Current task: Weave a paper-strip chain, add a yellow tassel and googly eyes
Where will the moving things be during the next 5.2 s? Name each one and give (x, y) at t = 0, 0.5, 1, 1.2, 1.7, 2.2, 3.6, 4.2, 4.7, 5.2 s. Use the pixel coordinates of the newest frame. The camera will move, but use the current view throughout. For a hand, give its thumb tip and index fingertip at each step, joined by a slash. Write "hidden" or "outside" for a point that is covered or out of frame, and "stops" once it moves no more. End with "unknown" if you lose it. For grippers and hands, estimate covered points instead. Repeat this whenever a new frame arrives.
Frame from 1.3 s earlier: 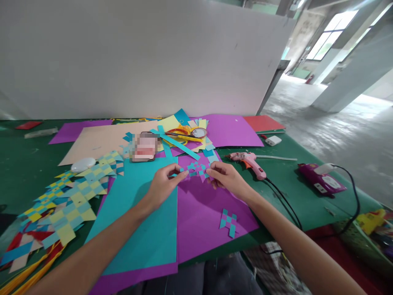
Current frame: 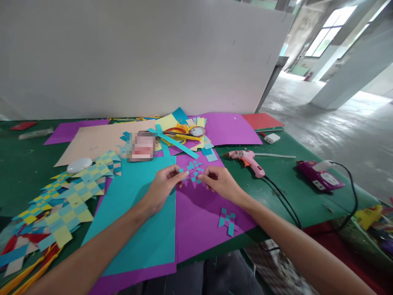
teal and purple woven paper chain: (184, 172) (184, 173) (187, 176) (186, 174) (185, 173) (187, 176) (186, 181) (186, 180) (185, 178) (186, 175)
small teal and purple woven paper piece: (196, 177) (196, 184) (199, 185) (198, 185) (197, 180) hidden hidden hidden hidden hidden
left hand: (189, 172)/(181, 179) (193, 178)/(186, 176) (195, 180)/(190, 177) (195, 178)/(190, 175) (191, 176)/(187, 171) (195, 182)/(191, 176) (195, 183)/(189, 187) (196, 183)/(190, 184) (192, 179)/(183, 185) (192, 176)/(186, 186)
right hand: (198, 176)/(206, 183) (196, 180)/(204, 188) (196, 184)/(198, 186) (196, 180)/(200, 184) (225, 152)/(226, 165) (197, 182)/(208, 188) (196, 187)/(211, 190) (197, 187)/(211, 191) (200, 181)/(203, 189) (201, 178)/(204, 187)

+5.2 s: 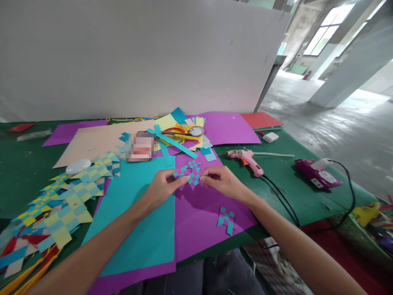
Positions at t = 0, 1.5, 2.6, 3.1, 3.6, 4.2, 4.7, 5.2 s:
teal and purple woven paper chain: (184, 175) (187, 178) (189, 181) (188, 178) (190, 180) stops
left hand: (191, 175)/(185, 186) (192, 178)/(190, 186) (193, 177)/(196, 171) (193, 180)/(193, 168) (195, 183)/(195, 174) (196, 187)/(197, 177) (195, 186)/(198, 177) (195, 185)/(196, 173)
right hand: (200, 178)/(203, 186) (202, 187)/(203, 182) (205, 175)/(195, 177) (200, 183)/(199, 187) (201, 181)/(197, 181) (202, 180)/(201, 188) (202, 179)/(198, 183) (202, 176)/(199, 182)

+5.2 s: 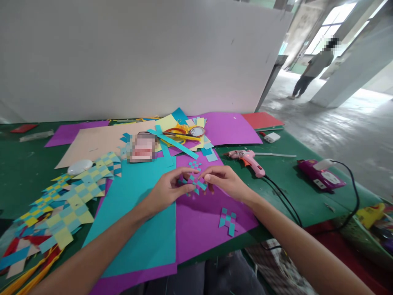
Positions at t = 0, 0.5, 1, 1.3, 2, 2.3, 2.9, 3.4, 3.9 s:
left hand: (196, 186)/(197, 174) (196, 186)/(198, 173) (198, 188)/(199, 175) (197, 186)/(198, 170) (196, 187)/(196, 186) (195, 185)/(197, 185) (196, 187)/(197, 189) (192, 182)/(191, 182) (192, 183)/(190, 182)
right hand: (204, 177)/(200, 183) (202, 182)/(199, 183) (201, 184)/(201, 189) (200, 182)/(199, 186) (201, 182)/(200, 187) (201, 181)/(200, 185) (201, 185)/(197, 185) (237, 148)/(235, 147) (243, 161)/(252, 162)

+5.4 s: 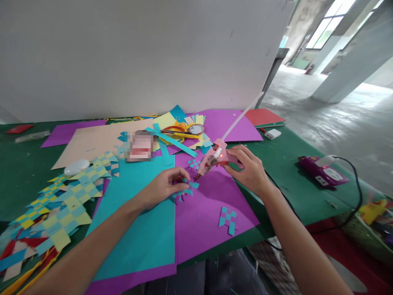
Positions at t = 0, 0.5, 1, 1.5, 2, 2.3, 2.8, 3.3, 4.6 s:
pink hot glue gun: (216, 156) (216, 155) (217, 157) (223, 151) (239, 153) (239, 156) stops
left hand: (190, 186)/(189, 183) (191, 186)/(190, 184) (191, 185)/(189, 182) (190, 184)/(188, 178) (192, 181)/(188, 183) (191, 182)/(189, 185) (193, 186)/(188, 188) (192, 186)/(186, 185) (197, 196)/(193, 188)
right hand: (225, 163)/(225, 154) (225, 164)/(224, 155) (227, 165)/(225, 157) (230, 158)/(233, 149) (240, 158)/(246, 156) (240, 160)/(246, 160) (209, 178)/(202, 170) (218, 162)/(217, 170) (197, 191)/(199, 193)

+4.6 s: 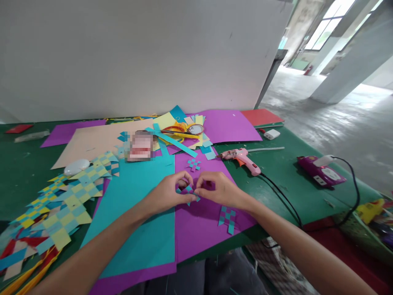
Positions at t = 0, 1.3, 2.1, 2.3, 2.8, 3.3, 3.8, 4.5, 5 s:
teal and purple woven paper chain: (187, 192) (188, 174) (187, 177) (175, 166) (173, 162) (181, 176) (183, 179) stops
pink hot glue gun: (241, 157) (241, 157) (241, 157) (241, 157) (240, 156) (239, 157) (216, 157) (211, 162) (210, 163)
left hand: (197, 195)/(193, 187) (191, 176)/(187, 175) (191, 179)/(184, 168) (182, 168)/(178, 163) (179, 164)/(176, 167) (189, 177)/(186, 172) (189, 181)/(187, 168) stops
right hand: (197, 190)/(199, 193) (200, 188)/(201, 170) (219, 160)/(220, 173) (240, 147)/(236, 154) (240, 149)/(245, 146) (238, 162)/(247, 161) (224, 167)/(225, 158) (220, 170)/(217, 161) (220, 170)/(217, 162)

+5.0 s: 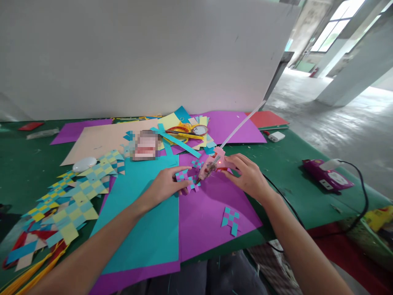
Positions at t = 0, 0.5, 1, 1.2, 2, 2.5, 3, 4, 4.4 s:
teal and purple woven paper chain: (187, 180) (185, 179) (186, 180) (187, 180) (187, 181) (187, 179) (169, 157) (176, 163) (179, 166)
pink hot glue gun: (215, 163) (214, 165) (214, 165) (217, 162) (218, 162) (222, 158) (243, 158) (244, 162) (244, 162)
left hand: (194, 181)/(191, 168) (194, 181)/(191, 167) (193, 181)/(191, 168) (193, 181)/(191, 168) (194, 181)/(191, 168) (194, 179)/(193, 167) (177, 158)/(170, 153) (183, 167)/(178, 161) (185, 169)/(182, 160)
right hand: (224, 171)/(221, 162) (224, 172)/(222, 165) (225, 172)/(223, 164) (226, 170)/(225, 162) (227, 170)/(225, 161) (229, 167)/(230, 158) (244, 161)/(251, 160) (199, 170)/(198, 166) (202, 175)/(202, 170)

